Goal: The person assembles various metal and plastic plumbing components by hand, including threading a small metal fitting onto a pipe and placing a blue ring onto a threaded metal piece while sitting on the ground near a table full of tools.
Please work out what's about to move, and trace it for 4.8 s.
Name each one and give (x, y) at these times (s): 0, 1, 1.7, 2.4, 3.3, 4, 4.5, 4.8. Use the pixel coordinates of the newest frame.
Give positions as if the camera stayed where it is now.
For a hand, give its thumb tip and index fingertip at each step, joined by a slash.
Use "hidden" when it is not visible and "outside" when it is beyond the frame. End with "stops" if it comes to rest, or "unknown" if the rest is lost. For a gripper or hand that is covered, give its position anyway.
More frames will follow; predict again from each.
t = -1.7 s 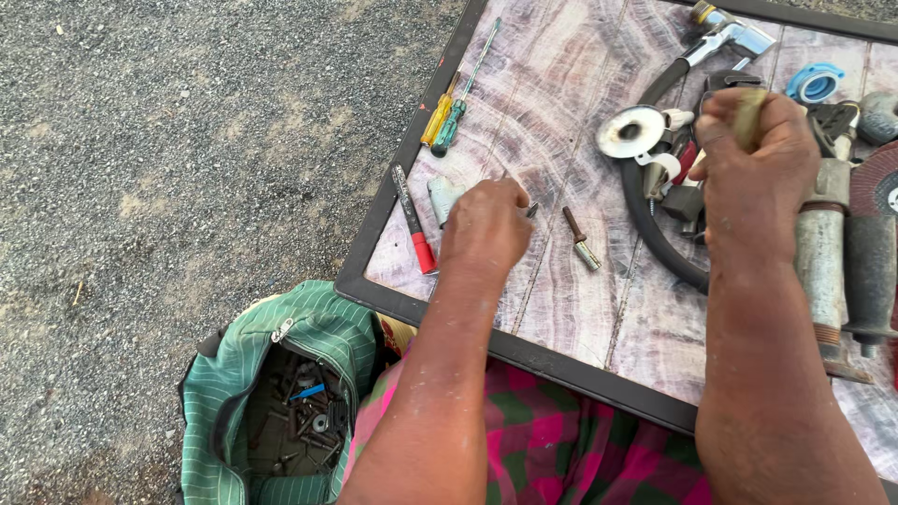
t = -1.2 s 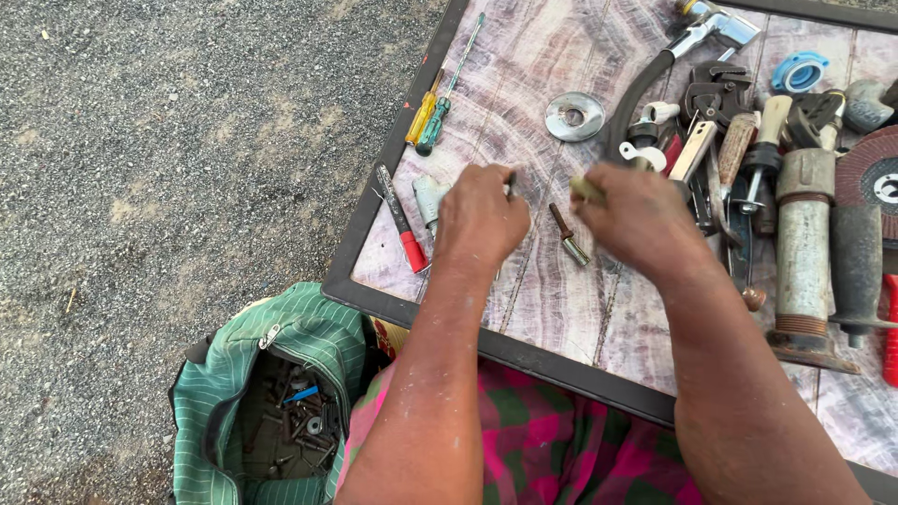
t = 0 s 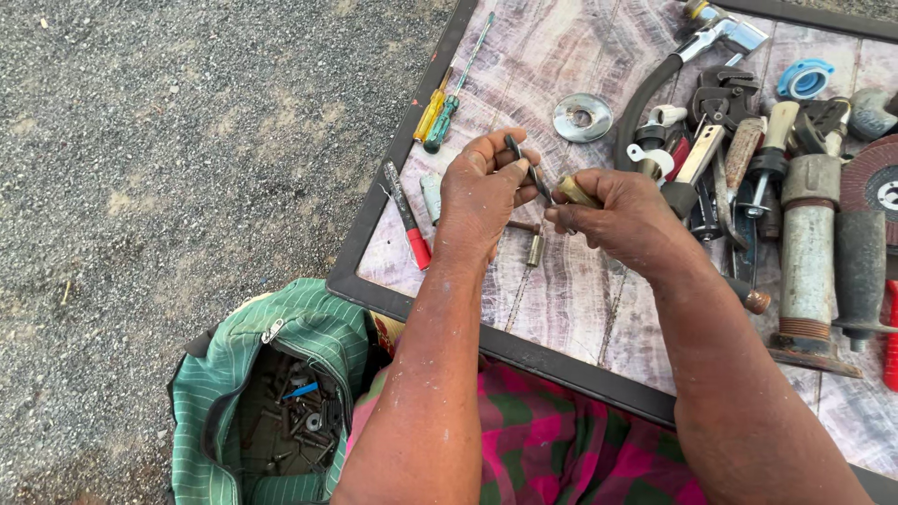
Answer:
yellowish translucent-handled screwdriver: (577, 194) (717, 132) (623, 245) (557, 218) hidden (576, 236) stops
galvanized elbow pipe fitting: (431, 194) (431, 194) (473, 178) (471, 196) (530, 175) (539, 177) (547, 162) (562, 161)
small metal sleeve: (535, 250) (535, 250) (647, 288) (547, 254) stops
thin dark metal pin: (529, 170) (535, 172) (522, 204) stops
left hand: (524, 162)/(524, 134) (546, 210)/(553, 189) (477, 186)/(477, 166) (475, 222)/(461, 165) (514, 168)/(513, 136) (549, 163)/(540, 150) (553, 160)/(549, 132) (536, 149)/(540, 142)
right hand: (551, 213)/(554, 211) (684, 148)/(713, 150) (632, 269)/(639, 245) (543, 239)/(554, 226) (552, 233)/(521, 161) (564, 212)/(551, 149) (605, 159)/(589, 152) (600, 174)/(584, 144)

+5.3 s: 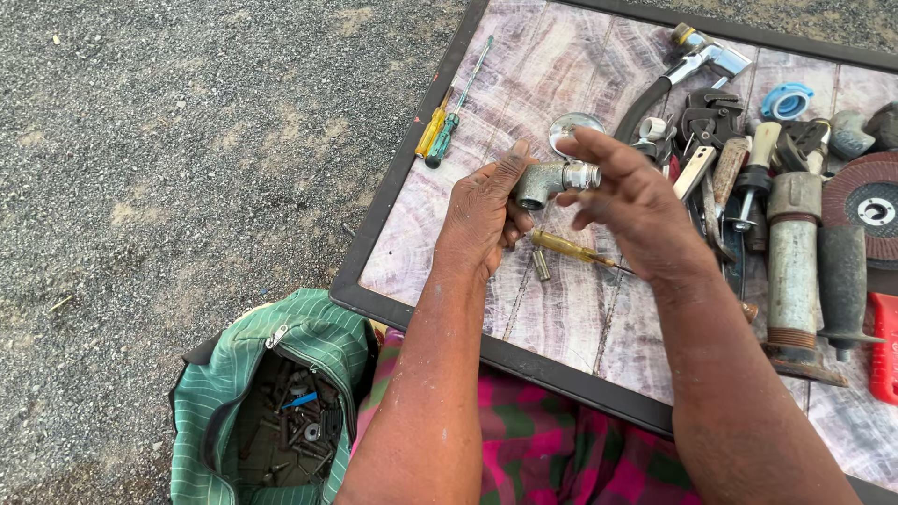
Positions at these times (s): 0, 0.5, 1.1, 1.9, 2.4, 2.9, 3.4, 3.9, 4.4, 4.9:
galvanized elbow pipe fitting: (553, 180) (520, 174) (493, 172) (495, 177) (535, 171) (515, 163) (532, 180) (523, 173) (507, 166) (566, 178)
white sealing thread: (578, 175) (577, 170) (621, 148) (620, 190) (565, 176) (547, 187) (589, 161) (580, 187) (557, 170) hidden
left hand: (517, 150)/(536, 173) (490, 141)/(498, 177) (463, 143)/(472, 173) (460, 132)/(474, 162) (492, 133)/(508, 155) (473, 134)/(482, 157) (500, 141)/(507, 168) (486, 134)/(500, 165) (466, 141)/(481, 163) (536, 147)/(539, 163)
right hand: (589, 187)/(581, 143) (605, 181)/(591, 183) (731, 120)/(721, 124) (680, 136)/(672, 139) (576, 191)/(560, 184) (562, 208)/(553, 210) (623, 160)/(604, 165) (601, 167)/(587, 173) (589, 176)/(578, 184) (584, 157)/(567, 175)

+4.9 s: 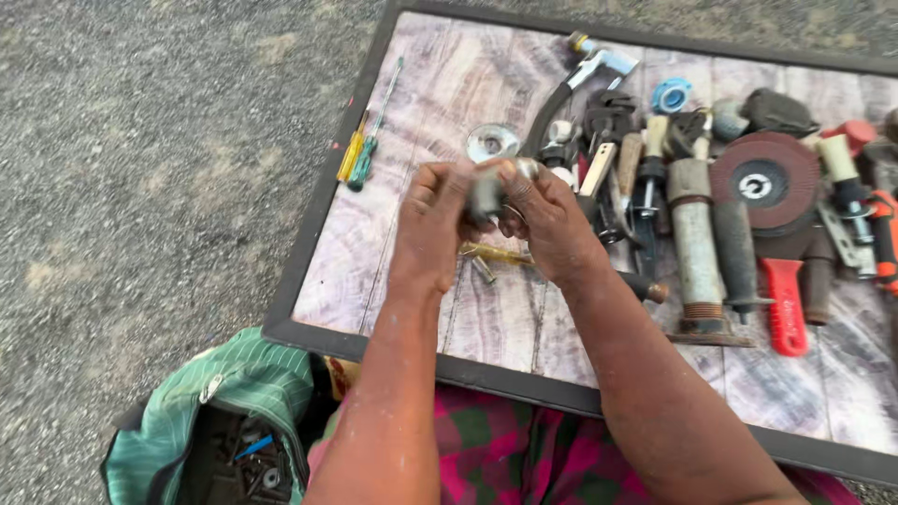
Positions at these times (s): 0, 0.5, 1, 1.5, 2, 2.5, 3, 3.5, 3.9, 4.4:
yellowish translucent-handled screwdriver: (500, 254) (500, 254) (500, 254) (500, 254) (500, 254) (480, 242) (512, 270) (509, 188) (543, 236) (591, 305)
galvanized elbow pipe fitting: (490, 192) (674, 133) (719, 130) (723, 154) stops
rusty bolt: (426, 268) (426, 268) (426, 268) (426, 268) (427, 242) (428, 225) (445, 235) stops
white sealing thread: hidden hidden hidden hidden hidden hidden hidden hidden (665, 364) (706, 428)
left hand: (461, 164)/(467, 177) (486, 204)/(469, 192) (448, 239)/(445, 216) (411, 215)/(425, 198) (470, 236)/(459, 232) (460, 214)/(438, 211) (535, 207)/(529, 215) (517, 190)/(510, 161) (610, 282)/(617, 266) (445, 426)/(468, 386)
right hand: (507, 169)/(495, 187) (654, 134)/(672, 121) (727, 156)/(745, 123) (596, 281)/(590, 257) (513, 267)/(532, 252) (479, 238)/(494, 218) (527, 271)/(532, 252) (570, 315)/(566, 293) (659, 366)/(655, 345) (697, 385)/(697, 367)

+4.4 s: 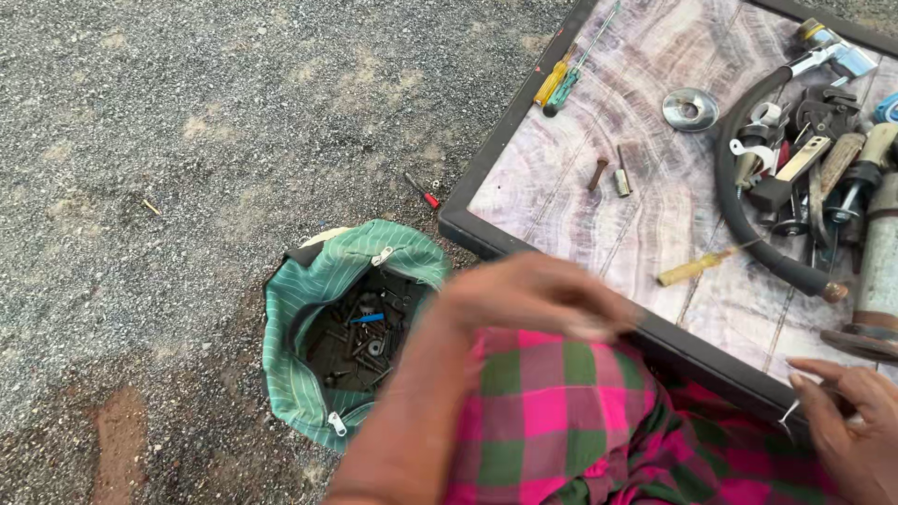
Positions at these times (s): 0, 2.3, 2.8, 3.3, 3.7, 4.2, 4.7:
yellowish translucent-handled screwdriver: (697, 267) (697, 267) (697, 267) (712, 280) (725, 293) (745, 311) (748, 298)
red-handled blade tool: (424, 192) hidden (471, 131) (685, 255) (727, 283) outside outside
left hand: (579, 332)/(601, 308) (403, 236)/(398, 242) (469, 150)/(467, 128) (668, 292)/(664, 262) (702, 293)/(692, 256) (760, 315)/(755, 273) (721, 263)/(727, 249)

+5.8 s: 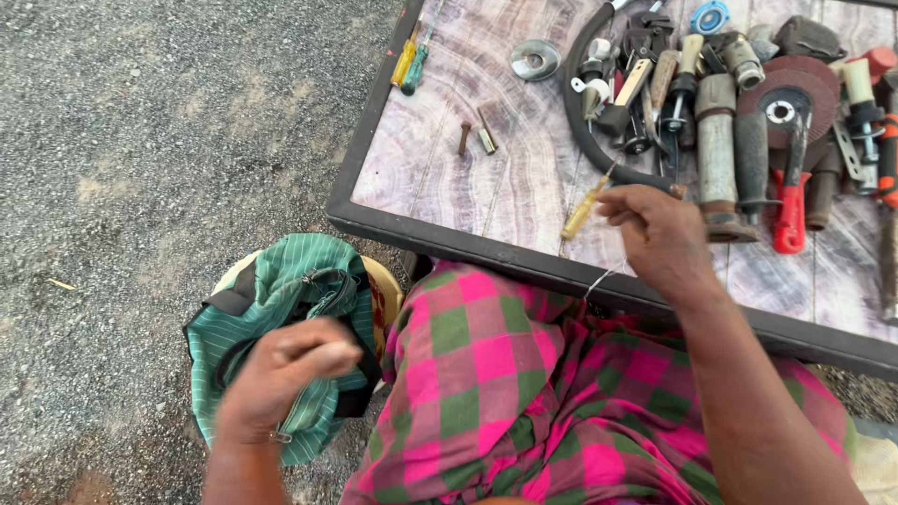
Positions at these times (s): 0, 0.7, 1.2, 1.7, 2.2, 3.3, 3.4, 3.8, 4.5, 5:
rusty bolt: (463, 137) (463, 137) (463, 137) (463, 137) (471, 162) (540, 179) (538, 180) (530, 163) (520, 141) (492, 133)
small metal sleeve: (487, 140) (487, 140) (487, 140) (492, 159) (496, 173) (552, 202) (549, 200) hidden hidden (514, 155)
white sealing thread: (595, 286) (561, 289) (558, 291) (547, 300) (543, 294) (576, 286) (575, 283) (574, 283) stops
handful of screws and small parts: hidden hidden hidden hidden (315, 342) (272, 357) (283, 341) (314, 298) (467, 147) (456, 137)
green striped zip bag: (278, 330) (301, 351) (305, 351) (317, 354) (308, 357) (304, 342) stops
left hand: (349, 353)/(355, 354) (336, 331)/(321, 324) (341, 330)/(317, 331) (354, 331)/(329, 329) (324, 336)/(317, 331) (259, 325)/(280, 324) (267, 302)/(286, 299) (290, 253)/(311, 266) (492, 133)/(486, 134) (479, 127)/(473, 128)
right hand: (625, 219)/(604, 198) (542, 208)/(523, 194) (539, 210)/(521, 200) (477, 174)/(488, 139) (505, 179)/(494, 156) (542, 170)/(532, 158) (539, 172)/(529, 161) (534, 170)/(524, 161) (522, 155)/(520, 135) (513, 141)/(519, 102)

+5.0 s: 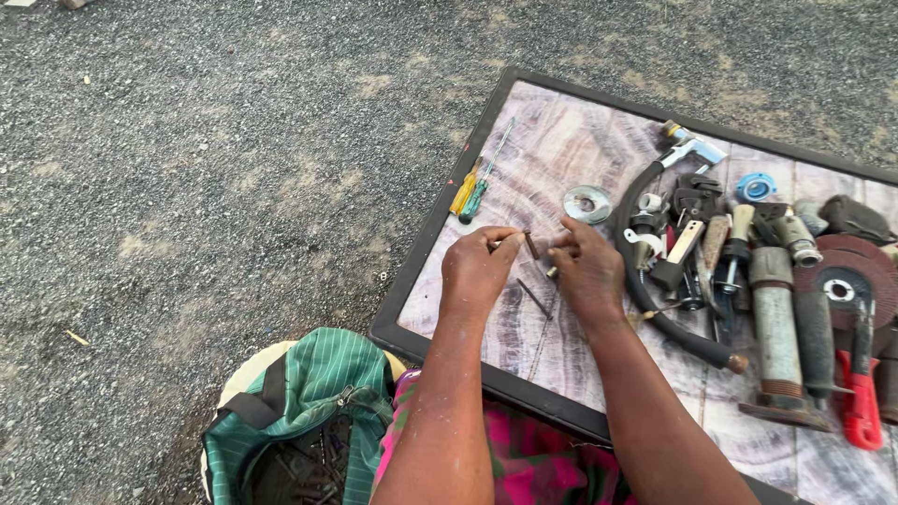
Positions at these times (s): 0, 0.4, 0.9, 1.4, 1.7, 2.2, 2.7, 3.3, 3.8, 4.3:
rusty bolt: (532, 245) (528, 236) (531, 243) (520, 216) (519, 220) (524, 212) hidden hidden hidden hidden
small metal sleeve: (551, 271) (547, 273) (542, 277) (549, 266) (554, 259) (538, 230) (541, 233) (535, 247) (547, 234) (561, 233)
handful of screws and small parts: (494, 244) (505, 250) (498, 243) (501, 225) (501, 229) (499, 230) (501, 230) (523, 266) (519, 261) (516, 264)
left hand: (519, 239)/(512, 236) (524, 247)/(518, 241) (523, 238)/(514, 237) (521, 221)/(514, 210) (513, 233)/(506, 215) (524, 231)/(519, 220) (526, 228)/(521, 219) (535, 208)/(544, 224) (536, 218)/(543, 231) (528, 222)/(541, 224)
right hand: (550, 252)/(560, 215) (534, 252)/(538, 242) (537, 255)/(537, 243) (549, 246)/(560, 234) (554, 267)/(556, 255) (546, 248)/(547, 243) (535, 276)/(539, 273) (540, 248)/(533, 241) (563, 235)/(553, 233) (573, 236)/(581, 224)

